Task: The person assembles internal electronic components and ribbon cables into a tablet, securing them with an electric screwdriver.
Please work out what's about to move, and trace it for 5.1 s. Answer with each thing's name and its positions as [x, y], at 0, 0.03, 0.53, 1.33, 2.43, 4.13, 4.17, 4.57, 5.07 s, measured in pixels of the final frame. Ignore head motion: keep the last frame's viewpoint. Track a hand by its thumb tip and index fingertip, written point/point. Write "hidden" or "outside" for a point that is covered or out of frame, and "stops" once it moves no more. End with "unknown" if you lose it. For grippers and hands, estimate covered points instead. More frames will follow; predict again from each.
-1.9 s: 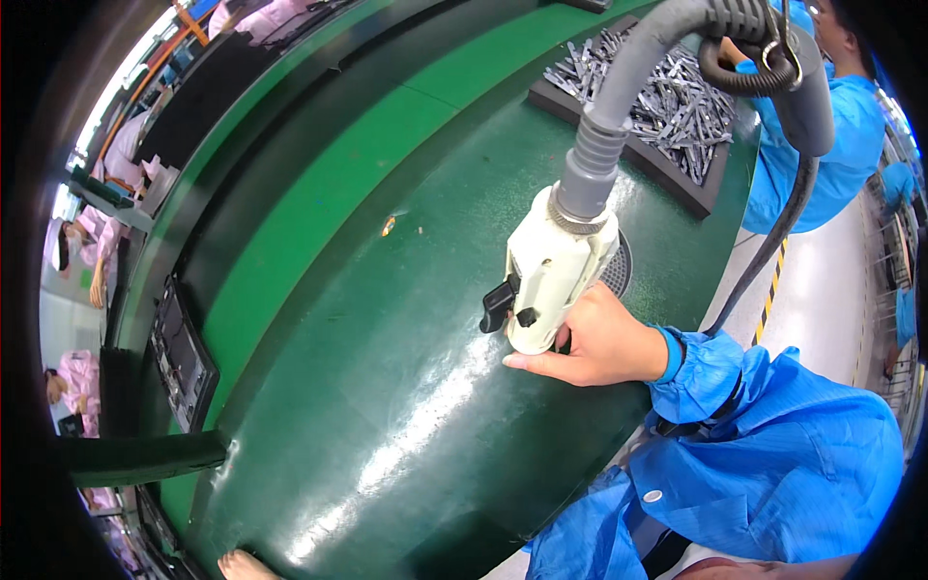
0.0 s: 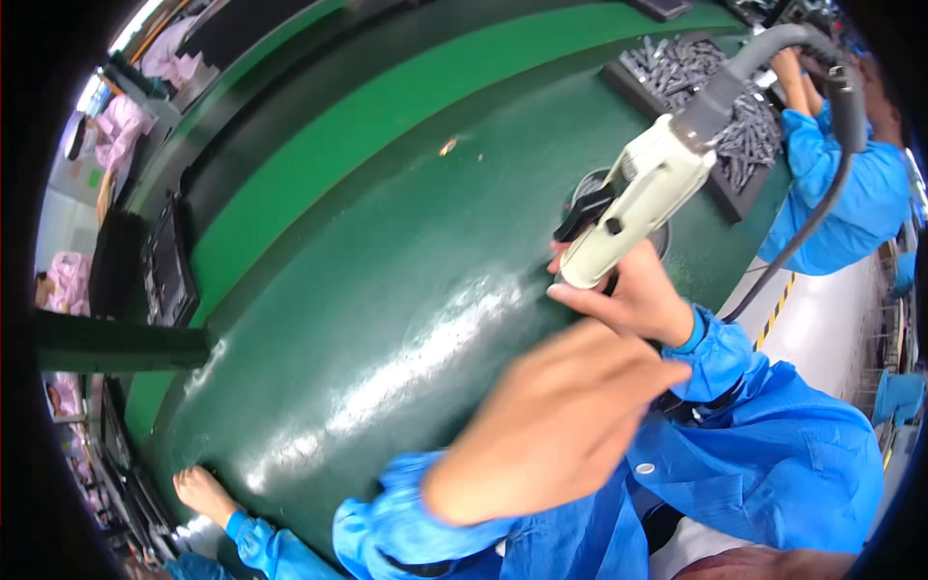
cream electric screwdriver: [635, 200] [635, 203] [625, 206] [636, 188] [662, 245] [657, 272] [659, 272] [679, 288] [695, 296]
left hand: [654, 410]/[681, 391] [668, 415]/[690, 398] [640, 441]/[648, 426] [623, 443]/[635, 426] [572, 311]/[566, 242] [596, 297]/[587, 236] [599, 297]/[587, 237] [612, 318]/[610, 260] [635, 341]/[644, 293]
right hand: [567, 286]/[568, 240] [562, 290]/[562, 245] [558, 290]/[561, 245] [621, 236]/[604, 175] [674, 258]/[570, 270] [653, 284]/[573, 249] [656, 286]/[574, 251] [687, 304]/[581, 259] [724, 309]/[590, 279]

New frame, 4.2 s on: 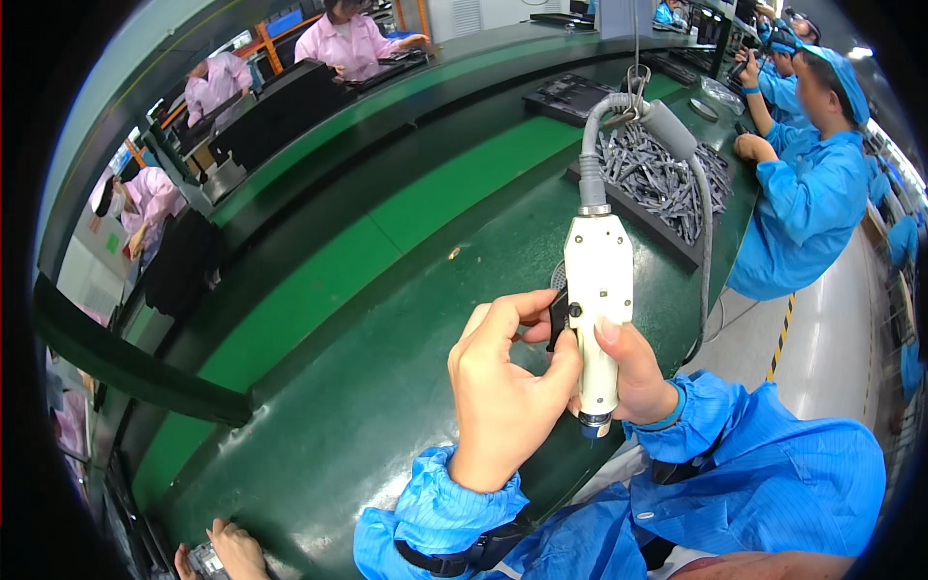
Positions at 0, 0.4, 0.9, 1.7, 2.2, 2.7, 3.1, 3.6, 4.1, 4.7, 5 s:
cream electric screwdriver: [599, 310] [614, 316] [625, 317] [618, 315] [618, 317] stops
left hand: [560, 335]/[544, 296] [571, 346]/[559, 306] [588, 357]/[579, 318] [588, 358]/[577, 310] [587, 360]/[576, 311] [589, 353]/[575, 320] [575, 351]/[577, 301] [580, 354]/[573, 304] [579, 363]/[571, 300] [556, 352]/[562, 288] [546, 348]/[554, 284]
right hand: [596, 318]/[543, 312] [622, 326]/[549, 318] [654, 323]/[558, 330] [665, 298]/[568, 318] [667, 301]/[570, 320] [657, 322]/[557, 348] [647, 317]/[549, 339] [624, 330]/[554, 328] [629, 325]/[559, 336] [637, 324]/[556, 344] [638, 319]/[554, 342]

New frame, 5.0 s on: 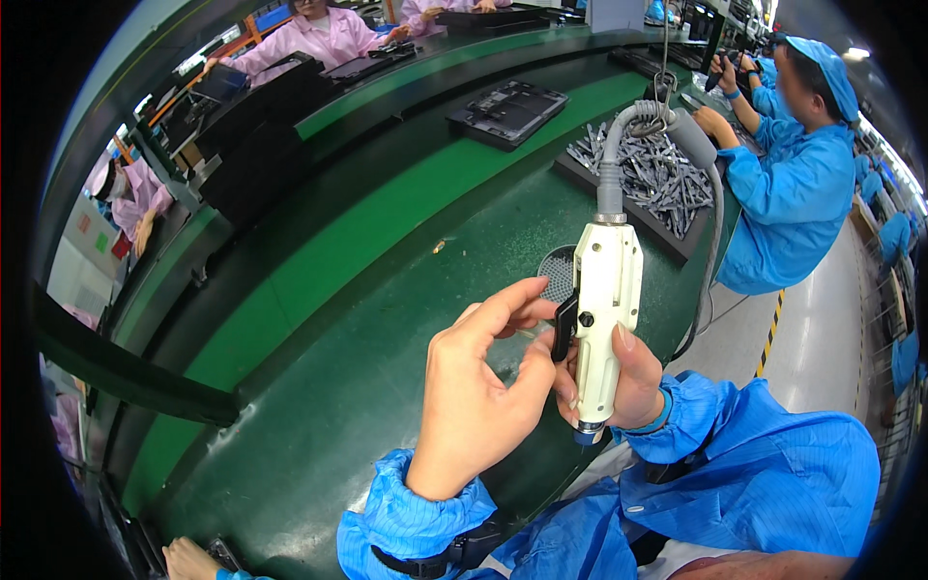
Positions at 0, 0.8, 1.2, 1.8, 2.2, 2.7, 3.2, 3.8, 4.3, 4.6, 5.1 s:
cream electric screwdriver: [605, 320] [585, 289] [569, 281] [545, 306] [669, 224] [745, 252] [773, 278] [744, 286] [747, 283] stops
left hand: [530, 345]/[538, 280] [539, 341]/[525, 261] [514, 321]/[503, 252] [493, 315]/[497, 240] [620, 131]/[620, 63] [690, 178]/[693, 96] [752, 176]/[752, 154] [729, 216]/[738, 182] [722, 200]/[739, 171] [707, 179]/[712, 164] [730, 203]/[721, 175]
right hand: [624, 316]/[539, 339] [610, 253]/[511, 301] [591, 241]/[498, 292] [581, 254]/[481, 326] [723, 154]/[606, 120] [752, 180]/[694, 161] [764, 201]/[741, 203] [716, 224]/[727, 262] [706, 229]/[732, 278] [711, 228]/[738, 273] [706, 230]/[741, 296]

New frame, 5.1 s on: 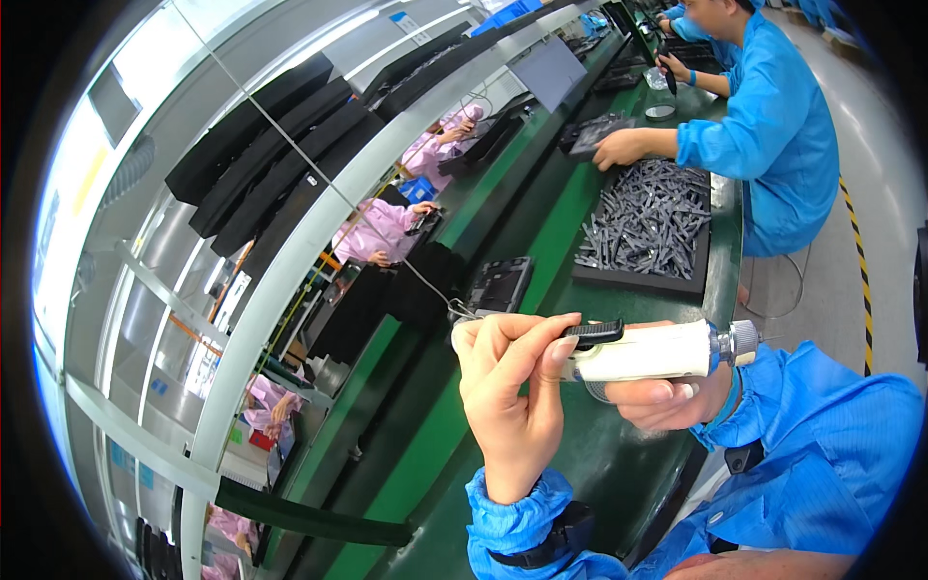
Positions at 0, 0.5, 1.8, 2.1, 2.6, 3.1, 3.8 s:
cream electric screwdriver: [624, 352] [628, 346] [623, 321] [618, 311] [577, 300] [548, 314] [537, 329]
left hand: [570, 332]/[565, 314] [565, 321]/[566, 311] [568, 317]/[565, 307] [551, 319]/[533, 303] [507, 325]/[495, 298] [489, 339]/[470, 300] [480, 371]/[474, 315]
right hand: [609, 324]/[612, 371] [618, 319]/[617, 368] [652, 331]/[591, 315] [609, 351]/[574, 293] [546, 378]/[546, 306] [526, 387]/[528, 332] [526, 389]/[522, 314]

